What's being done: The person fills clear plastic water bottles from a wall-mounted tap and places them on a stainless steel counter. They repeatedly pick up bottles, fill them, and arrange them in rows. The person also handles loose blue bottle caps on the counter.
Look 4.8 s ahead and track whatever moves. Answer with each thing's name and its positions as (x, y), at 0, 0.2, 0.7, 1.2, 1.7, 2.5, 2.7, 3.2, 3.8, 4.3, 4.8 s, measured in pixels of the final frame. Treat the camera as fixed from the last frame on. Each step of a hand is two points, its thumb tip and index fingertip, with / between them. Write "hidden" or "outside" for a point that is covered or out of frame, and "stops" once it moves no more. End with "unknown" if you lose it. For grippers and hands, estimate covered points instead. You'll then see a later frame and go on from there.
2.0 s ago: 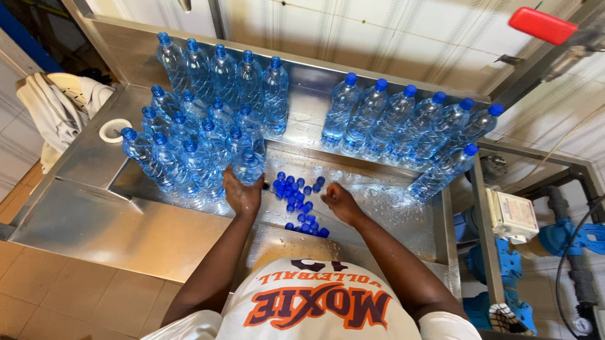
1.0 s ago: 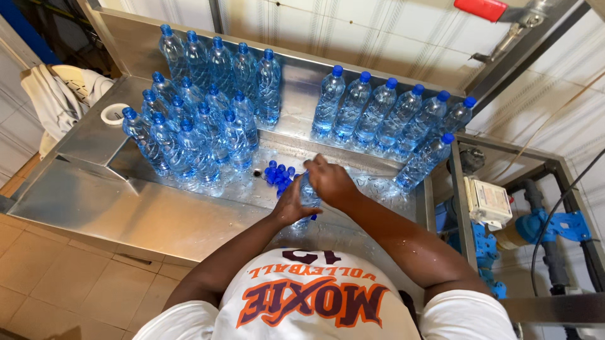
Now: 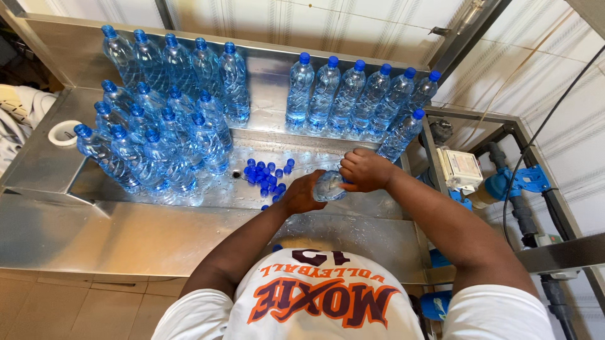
clear plastic water bottle: (328, 186) (330, 179) (346, 169) (392, 165) (400, 162) stops
clear plastic water bottle: (208, 146) (208, 146) (208, 146) (208, 146) (203, 144) (223, 161) (239, 169) (242, 172) (278, 165) (303, 174) (332, 180)
blue bottle cap: hidden hidden (359, 151) (412, 144) (424, 142) stops
blue bottle cap: hidden hidden hidden hidden hidden (290, 197) (264, 157) hidden hidden (353, 168) (382, 183)
left hand: (334, 206)/(331, 173) (331, 196)/(325, 169) (356, 193)/(339, 154) (214, 146)/(163, 159) (226, 146)/(174, 138) (245, 165)/(217, 161) (261, 176)/(235, 167) (264, 180)/(238, 160) (243, 167)/(242, 164) (266, 166)/(266, 170) (305, 187)/(298, 166)
right hand: (332, 189)/(343, 174) (338, 162)/(352, 177) (345, 158)/(353, 159) (400, 150)/(407, 144) (385, 156)/(396, 144) (284, 212)/(280, 203) (262, 173)/(260, 161) (230, 159)/(231, 155) (320, 141)/(314, 137) (352, 152)/(346, 157) (382, 172)/(376, 186)

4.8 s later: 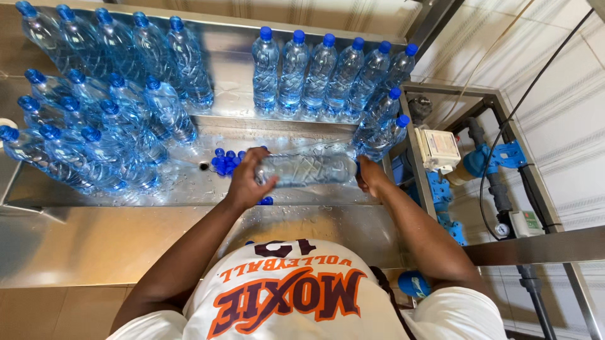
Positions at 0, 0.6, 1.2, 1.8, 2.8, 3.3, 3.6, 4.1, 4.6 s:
clear plastic water bottle: (307, 169) (372, 172) (378, 167) stops
clear plastic water bottle: (120, 162) (120, 162) (120, 162) (137, 165) (236, 171) (285, 183) (298, 177) (302, 167) (318, 140)
blue bottle cap: (357, 170) (395, 149) stops
blue bottle cap: hidden hidden hidden hidden hidden hidden (355, 168) (350, 143) (345, 119)
left hand: (278, 178)/(270, 157) (221, 176)/(206, 161) (140, 153)/(75, 174) (161, 159)/(112, 162) (197, 163)/(209, 169) (251, 164)/(241, 163) (259, 157)/(253, 162) (277, 207)/(275, 189) (316, 167)/(304, 141)
right hand: (359, 156)/(354, 171) (385, 146)/(396, 148) (281, 156)/(274, 144) (231, 146)/(232, 147) (269, 150)/(263, 143) (330, 167)/(328, 174) (345, 166)/(346, 167) (345, 141)/(345, 155) (333, 126)/(334, 126)

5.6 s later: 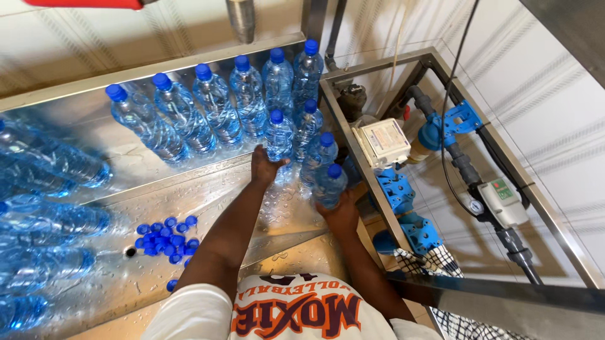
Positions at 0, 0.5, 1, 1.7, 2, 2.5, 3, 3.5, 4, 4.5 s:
clear plastic water bottle: (33, 261) (33, 261) (33, 261) (34, 268) (51, 270) (144, 244) (185, 237) (207, 236) (278, 175) (283, 173)
blue bottle cap: hidden hidden hidden hidden hidden (167, 229) (216, 230) (255, 215) (273, 155) (282, 154)
left hand: (299, 158)/(266, 139) (234, 254)/(230, 247) (187, 244)/(172, 237) (72, 280)/(65, 279) (40, 281)/(77, 276) (81, 269)/(81, 254) (123, 248)/(134, 245) (183, 280)/(146, 252) (51, 271)/outside outside
right hand: (310, 205)/(336, 193) (309, 209)/(332, 204) (191, 274)/(187, 252) outside outside (184, 210)/(186, 192) (226, 197)/(232, 201) (256, 192)/(264, 207) (276, 149)/(272, 139) (217, 207)/(213, 190)

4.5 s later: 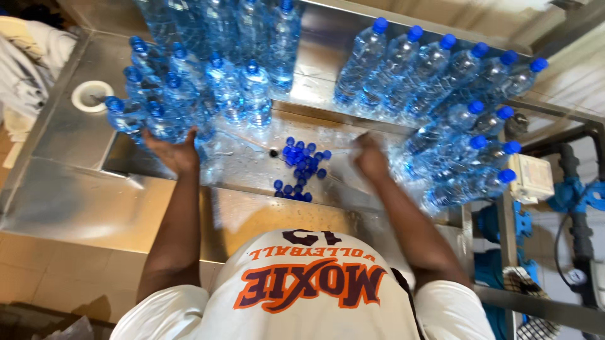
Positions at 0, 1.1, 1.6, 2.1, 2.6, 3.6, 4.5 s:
clear plastic water bottle: (170, 130) (261, 155) (292, 157) (328, 168) (366, 167) (430, 187) (432, 188)
clear plastic water bottle: (131, 123) (131, 123) (131, 123) (131, 123) (131, 123) (131, 123) (189, 140)
blue bottle cap: hidden hidden hidden (382, 173) (422, 179) (466, 166) (473, 175)
left hand: (196, 119)/(126, 117) (283, 165)/(259, 134) (249, 140)/(257, 146) (292, 150)/(289, 149) (327, 157)/(316, 145) (173, 122)/(91, 140) (214, 147)/(174, 132)
right hand: (358, 155)/(361, 140) (253, 138)/(254, 127) (341, 135)/(335, 138) (384, 158)/(381, 157) (426, 166)/(412, 181) (450, 161)/(468, 159) (265, 173)/(266, 177)

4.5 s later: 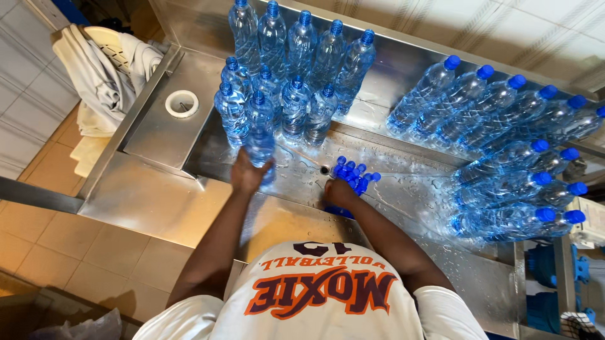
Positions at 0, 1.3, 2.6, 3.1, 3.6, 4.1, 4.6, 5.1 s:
clear plastic water bottle: (260, 151) (355, 178) (438, 161) (466, 163) (473, 156) stops
clear plastic water bottle: (320, 116) (320, 116) (320, 116) (320, 116) (319, 107) (321, 151) (335, 184) (374, 189)
blue bottle cap: hidden hidden (478, 142) (507, 137) stops
blue bottle cap: hidden hidden hidden hidden hidden (363, 150) (397, 179) (429, 207)
left hand: (281, 160)/(246, 143) (318, 160)/(313, 156) (377, 184)/(355, 148) (329, 120)/(294, 95) (342, 106)/(303, 90) (338, 160)/(314, 141) (338, 191)/(329, 161) (349, 184)/(338, 158)
right hand: (321, 189)/(321, 193) (414, 171)/(405, 162) (462, 144)/(471, 142) (488, 136)/(515, 128) (368, 183)/(368, 176) (346, 153)/(351, 147) (337, 165)/(336, 158) (428, 184)/(418, 187)

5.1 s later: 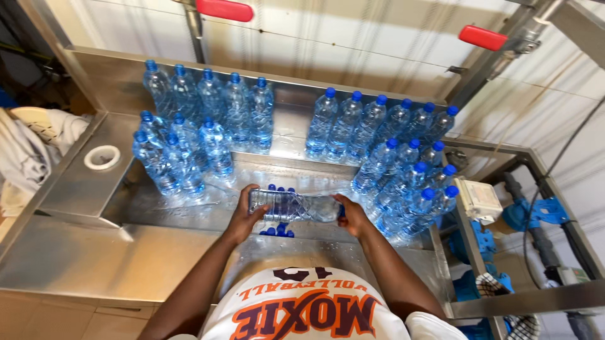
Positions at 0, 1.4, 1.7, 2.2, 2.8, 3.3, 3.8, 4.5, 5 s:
clear plastic water bottle: (295, 207) (346, 196) (374, 195) (377, 187) stops
clear plastic water bottle: (216, 149) (216, 149) (216, 149) (216, 149) (214, 141) (235, 172) (263, 205) (300, 217) (318, 215)
blue bottle cap: (340, 212) (357, 182) (394, 176) (394, 168) stops
blue bottle cap: hidden hidden hidden hidden (308, 224) (305, 191) (321, 199) (345, 211) (370, 220)
left hand: (268, 205)/(258, 185) (297, 224)/(297, 201) (271, 240)/(270, 237) (265, 239)/(259, 232) (235, 137)/(189, 133) (254, 173)/(226, 155) (280, 215)/(264, 187) (269, 202)/(269, 201) (280, 195)/(282, 194)
right hand: (340, 195)/(335, 199) (351, 187)/(357, 184) (383, 179)/(393, 172) (298, 234)/(297, 225) (300, 230)/(300, 226) (290, 193)/(298, 193) (255, 192)/(256, 188) (350, 206)/(341, 207) (372, 217)/(373, 221)

